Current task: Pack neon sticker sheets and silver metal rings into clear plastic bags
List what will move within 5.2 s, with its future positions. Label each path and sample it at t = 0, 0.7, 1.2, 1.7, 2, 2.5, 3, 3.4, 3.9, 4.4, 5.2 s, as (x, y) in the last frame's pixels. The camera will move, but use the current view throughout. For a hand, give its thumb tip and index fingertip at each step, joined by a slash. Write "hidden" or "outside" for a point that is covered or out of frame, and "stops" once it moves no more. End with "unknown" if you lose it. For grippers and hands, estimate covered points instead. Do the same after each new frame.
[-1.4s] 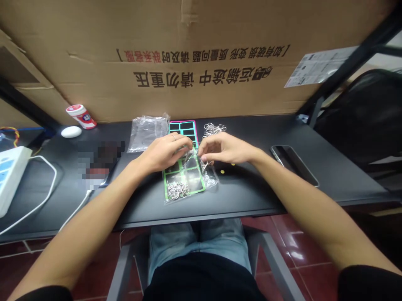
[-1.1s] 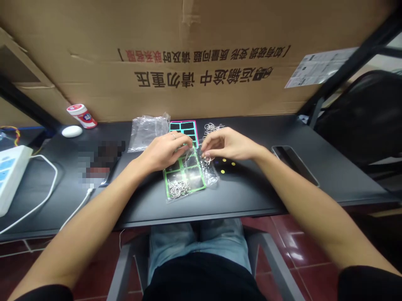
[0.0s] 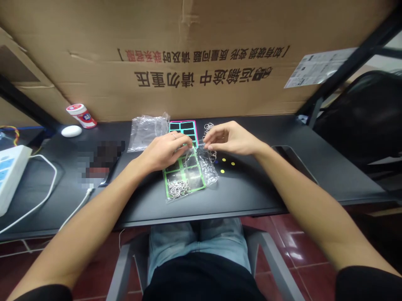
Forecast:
right hand: (207, 151)/(205, 145) (210, 165)/(204, 162) (208, 155)/(207, 154) (210, 149)/(208, 151) (211, 151)/(209, 153) (210, 146)/(212, 150) (212, 148)/(217, 151) (210, 154)/(214, 157) (209, 144)/(214, 147) (210, 163)/(212, 156) (200, 163)/(198, 162)

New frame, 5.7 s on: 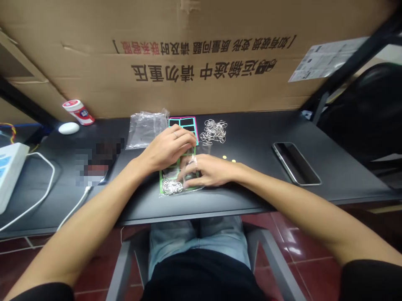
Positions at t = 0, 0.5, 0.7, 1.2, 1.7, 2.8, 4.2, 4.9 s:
small cluster of silver rings: (180, 181) (190, 158) (204, 138) hidden hidden hidden hidden hidden
bunch of silver rings: (175, 186) (175, 186) (175, 186) (175, 186) (175, 186) (182, 175) (196, 160) (200, 159)
right hand: (183, 188)/(179, 184) (194, 161)/(198, 160) (205, 138)/(211, 137) (197, 159)/(201, 159) (188, 175)/(187, 173) (190, 178)/(183, 173) (201, 158)/(201, 160) (202, 162)/(200, 164)

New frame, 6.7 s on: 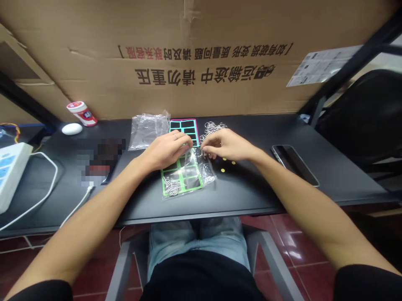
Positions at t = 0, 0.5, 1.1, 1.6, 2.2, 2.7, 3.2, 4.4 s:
clear plastic bag: (187, 174) (188, 173) (178, 173) (180, 173) (186, 175) (186, 174) (187, 173) (182, 176)
small cluster of silver rings: (202, 153) (211, 135) hidden hidden hidden hidden hidden hidden
bunch of silver rings: (171, 186) (171, 186) (163, 182) (192, 165) (198, 165) (200, 154) (211, 135) hidden
right hand: (204, 151)/(203, 154) (215, 135)/(211, 135) (194, 181)/(166, 188) (196, 169)/(194, 171) (199, 161)/(196, 160) (201, 152)/(197, 151) (213, 128)/(207, 129) (184, 187)/(177, 185)

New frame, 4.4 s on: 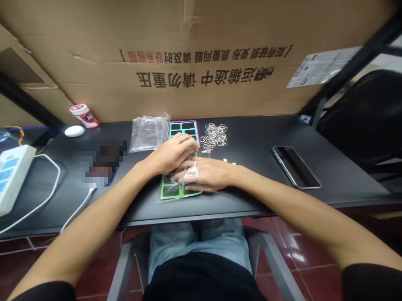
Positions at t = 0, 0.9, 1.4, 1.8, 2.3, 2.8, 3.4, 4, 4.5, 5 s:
clear plastic bag: (183, 178) (187, 177) (188, 177) (187, 176) (188, 177) (188, 176) (188, 174) (187, 150) (197, 108) (147, 117)
neon green sticker sheet: (181, 177) (181, 177) (181, 177) (181, 177) (181, 177) (181, 177) (181, 177) (186, 154) (198, 109) (195, 131)
small cluster of silver rings: (173, 182) (193, 167) (197, 161) (197, 159) (198, 159) (202, 154) (213, 134) hidden hidden hidden
left hand: (192, 150)/(196, 153) (190, 149)/(193, 151) (189, 148)/(192, 150) (189, 148)/(193, 150) (189, 148)/(192, 150) (188, 148)/(192, 149) (187, 147)/(192, 148) (178, 130)/(181, 126) (177, 121)/(172, 127) (136, 121)/(123, 104)
right hand: (185, 189)/(178, 186) (194, 172)/(194, 174) (199, 162)/(196, 157) (200, 161)/(197, 163) (200, 159)/(200, 162) (204, 154)/(203, 155) (213, 132)/(212, 131) (196, 154)/(200, 152) (210, 120)/(222, 127) (203, 138)/(208, 130)

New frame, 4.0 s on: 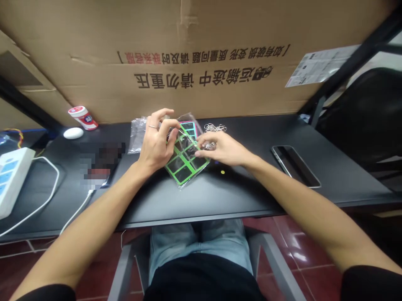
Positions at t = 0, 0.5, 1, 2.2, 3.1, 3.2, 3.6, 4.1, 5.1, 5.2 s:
clear plastic bag: (186, 151) (195, 109) (146, 118) (145, 133) stops
neon green sticker sheet: (185, 156) (196, 110) (194, 132) (183, 134) stops
left hand: (176, 131)/(179, 127) (176, 122)/(171, 128) (135, 123)/(122, 106) (187, 164)/(186, 165) (187, 161)/(190, 154) (187, 161)/(190, 153) (187, 160)/(189, 153) (185, 156)/(184, 151) (187, 159)/(186, 153) (186, 159)/(186, 154)
right hand: (195, 155)/(199, 152) (209, 121)/(220, 128) (202, 139)/(207, 130) (194, 171)/(204, 170) stops

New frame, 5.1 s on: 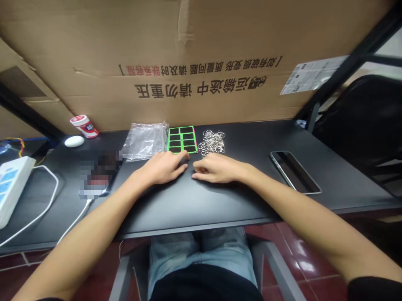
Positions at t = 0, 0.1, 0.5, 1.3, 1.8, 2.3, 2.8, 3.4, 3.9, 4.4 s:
left hand: (186, 166)/(186, 160) (186, 165)/(186, 160) (186, 166)/(186, 160) (186, 166)/(186, 160) (186, 166)/(187, 160) (186, 166)/(187, 160) (186, 166)/(187, 160) (152, 133)/(147, 130) (162, 146)/(151, 140) (156, 146)/(151, 143)
right hand: (195, 178)/(205, 177) (195, 178)/(206, 177) (195, 178)/(205, 177) (195, 178)/(205, 178) (195, 178)/(206, 177) (195, 178)/(206, 177) (195, 178)/(206, 177) (196, 140)/(194, 133) (178, 147)/(192, 137) unknown

